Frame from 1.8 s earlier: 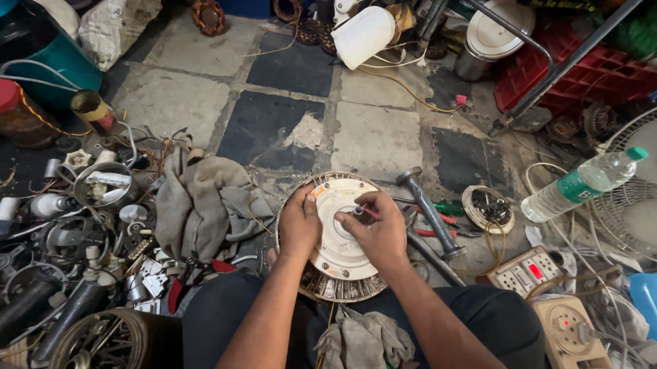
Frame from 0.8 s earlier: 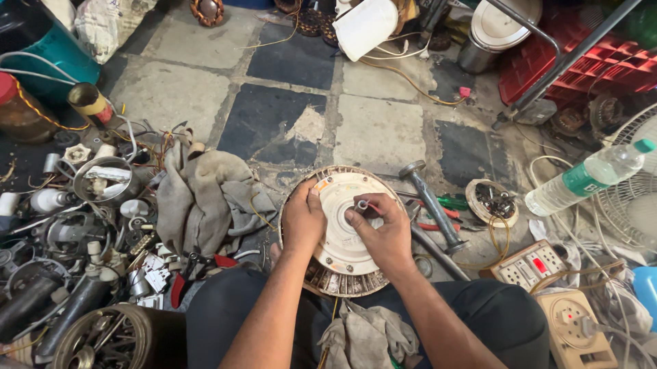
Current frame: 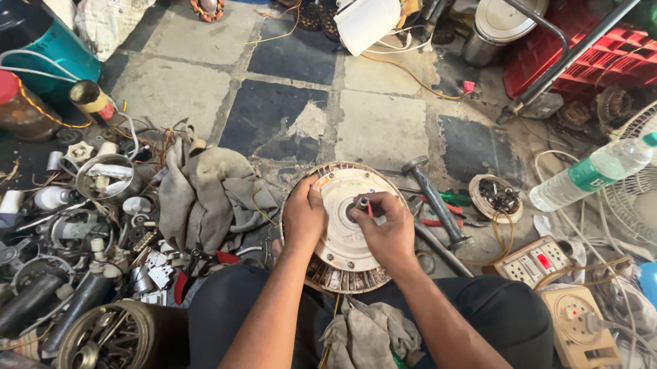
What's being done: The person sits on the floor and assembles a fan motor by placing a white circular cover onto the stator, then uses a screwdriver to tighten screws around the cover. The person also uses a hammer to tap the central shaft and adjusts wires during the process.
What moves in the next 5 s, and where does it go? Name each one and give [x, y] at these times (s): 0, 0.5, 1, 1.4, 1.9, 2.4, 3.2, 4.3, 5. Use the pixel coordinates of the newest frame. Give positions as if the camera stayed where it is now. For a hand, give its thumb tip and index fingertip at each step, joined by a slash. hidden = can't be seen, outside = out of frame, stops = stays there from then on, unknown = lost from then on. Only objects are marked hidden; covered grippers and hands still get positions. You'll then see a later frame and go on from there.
fan motor with white circular cover: [346, 224] [348, 224] [348, 223] [347, 224] [347, 224] [347, 224] [352, 221] [361, 224] [363, 215]
green-handled screwdriver with yellow shaft: [398, 360] [400, 361] [429, 323] [457, 239] [439, 234] [433, 240] [437, 235] [427, 227] [422, 228]
left hand: [315, 187]/[316, 177] [365, 218]/[363, 189] [368, 206]/[357, 195] [370, 212]/[327, 166] [373, 215]/[330, 168] [372, 213]/[332, 170] [375, 208]/[332, 166] [390, 214]/[348, 163] [391, 204]/[347, 160]
right hand: [350, 211]/[363, 203] [394, 337]/[402, 327] [437, 341]/[438, 315] [459, 242]/[486, 206] [441, 237]/[461, 200] [439, 252]/[444, 219] [416, 238]/[435, 193] [460, 235]/[448, 221] [460, 233]/[446, 222]

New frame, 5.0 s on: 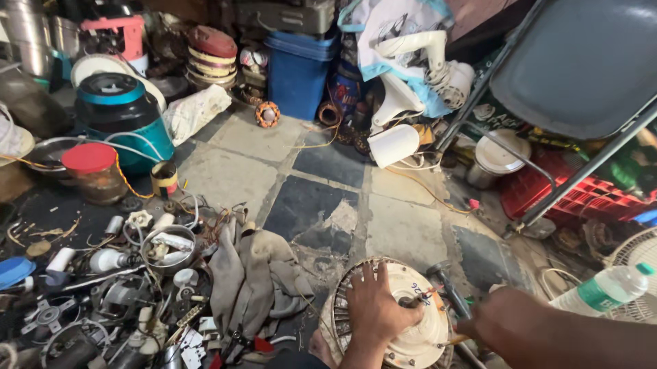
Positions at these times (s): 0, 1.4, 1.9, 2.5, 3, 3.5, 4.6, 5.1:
green-handled screwdriver with yellow shaft: [462, 336] outside outside [497, 320] [468, 289] [471, 293] [464, 283] [453, 282]
left hand: [421, 309]/[378, 262] [403, 304]/[403, 286] [408, 304]/[387, 280] [406, 323]/[391, 263] [410, 319]/[368, 270] [412, 320]/[371, 269] [413, 317]/[372, 268] [407, 315]/[374, 273]
right hand: [490, 347]/[474, 334] outside outside [517, 328]/[528, 302] [481, 288]/[496, 257] [484, 291]/[499, 259] [459, 280]/[477, 257] [454, 281]/[460, 251]

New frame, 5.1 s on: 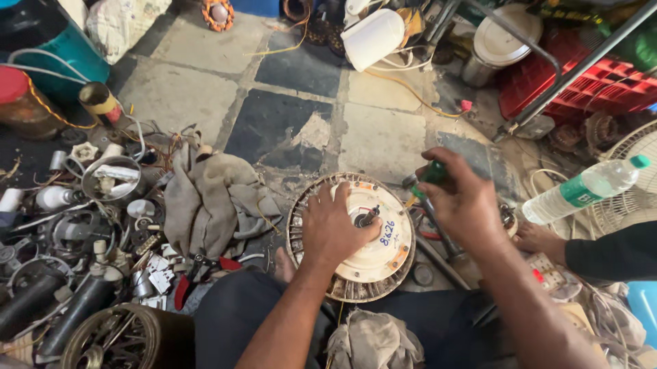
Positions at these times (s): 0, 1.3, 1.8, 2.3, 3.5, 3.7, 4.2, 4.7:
fan motor with white circular cover: [352, 234] [354, 229] [351, 228] [354, 218] [334, 218] [338, 216] [339, 214] [334, 216]
green-handled screwdriver with yellow shaft: [422, 188] [453, 203] [478, 227] [434, 181] [301, 159] [305, 158] [310, 157] [315, 148]
left hand: [377, 223]/[343, 184] [380, 220]/[342, 175] [378, 216]/[343, 176] [380, 214]/[344, 175] [372, 208]/[350, 171] [375, 212]/[354, 177] [376, 211]/[348, 170] [376, 212]/[341, 170]
right hand: [424, 186]/[432, 152] [468, 198]/[495, 179] [492, 243]/[502, 228] [438, 200]/[446, 178] [319, 166]/[316, 147] [319, 165]/[317, 146] [325, 165]/[324, 147] [329, 154]/[327, 138]

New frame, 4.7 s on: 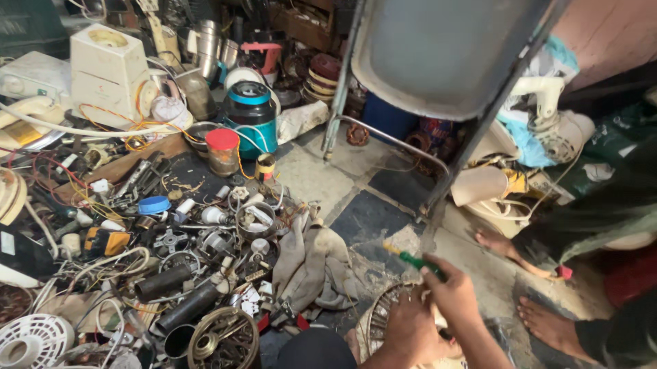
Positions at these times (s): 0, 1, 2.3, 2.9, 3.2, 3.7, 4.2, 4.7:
fan motor with white circular cover: [411, 330] [419, 356] outside outside outside outside stops
green-handled screwdriver with yellow shaft: [413, 260] outside hidden hidden outside outside outside outside
left hand: [455, 345]/[430, 289] [408, 304]/[385, 295] [463, 323]/[433, 308] [459, 318]/[430, 299] [454, 330]/[452, 311] outside outside/[491, 335] outside/[507, 353]
right hand: [425, 270]/[425, 256] outside outside outside outside outside outside outside

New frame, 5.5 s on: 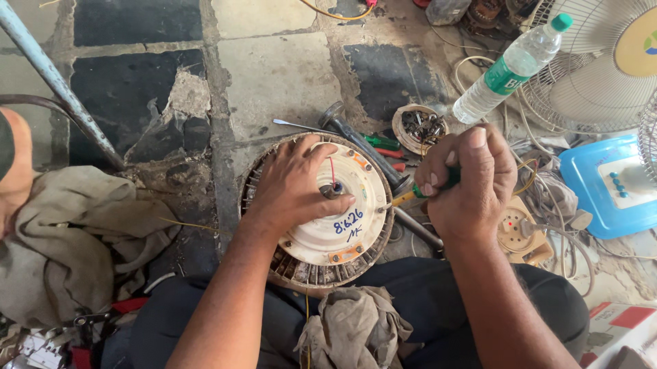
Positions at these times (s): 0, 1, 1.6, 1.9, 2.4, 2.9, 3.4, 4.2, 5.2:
green-handled screwdriver with yellow shaft: [423, 190] [407, 195] [420, 187] [435, 197] [422, 184] [428, 194] [466, 185] [439, 211] [421, 196]
left hand: [349, 209]/[331, 147] [345, 197]/[329, 149] [357, 194]/[343, 145] [363, 200]/[348, 147] [357, 185]/[339, 135] [356, 197]/[336, 144] [363, 187]/[314, 127] [356, 194]/[314, 140] [362, 196]/[327, 150]
right hand: [483, 136]/[461, 163] [449, 149]/[416, 144] [450, 191]/[432, 182] [473, 211]/[426, 198] [446, 186]/[428, 168] [442, 201]/[448, 187] [466, 199]/[474, 183] [441, 227]/[442, 199] [453, 201]/[433, 194]

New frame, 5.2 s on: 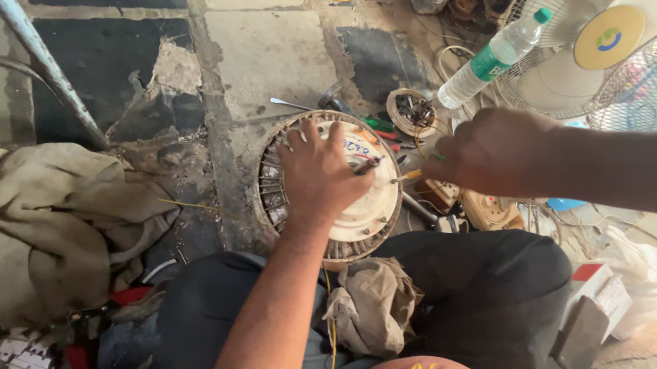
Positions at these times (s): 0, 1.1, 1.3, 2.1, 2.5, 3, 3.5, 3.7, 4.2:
green-handled screwdriver with yellow shaft: [429, 167] [472, 172] [465, 185] [422, 175] [428, 166] [430, 175] [431, 182] [434, 183] [425, 178]
left hand: [370, 170]/[335, 125] [374, 171]/[332, 105] [358, 164]/[326, 112] [354, 163]/[318, 115] [360, 170]/[324, 119] [371, 176]/[332, 120] [377, 175]/[334, 120] [377, 174]/[333, 118] [372, 169]/[329, 128]
right hand: [461, 171]/[441, 165] [478, 187]/[485, 169] [469, 199]/[469, 176] [447, 190]/[434, 182] [432, 170]/[430, 150] [447, 184]/[450, 173] [445, 188]/[430, 174] [446, 203]/[431, 182] [449, 192]/[427, 183]

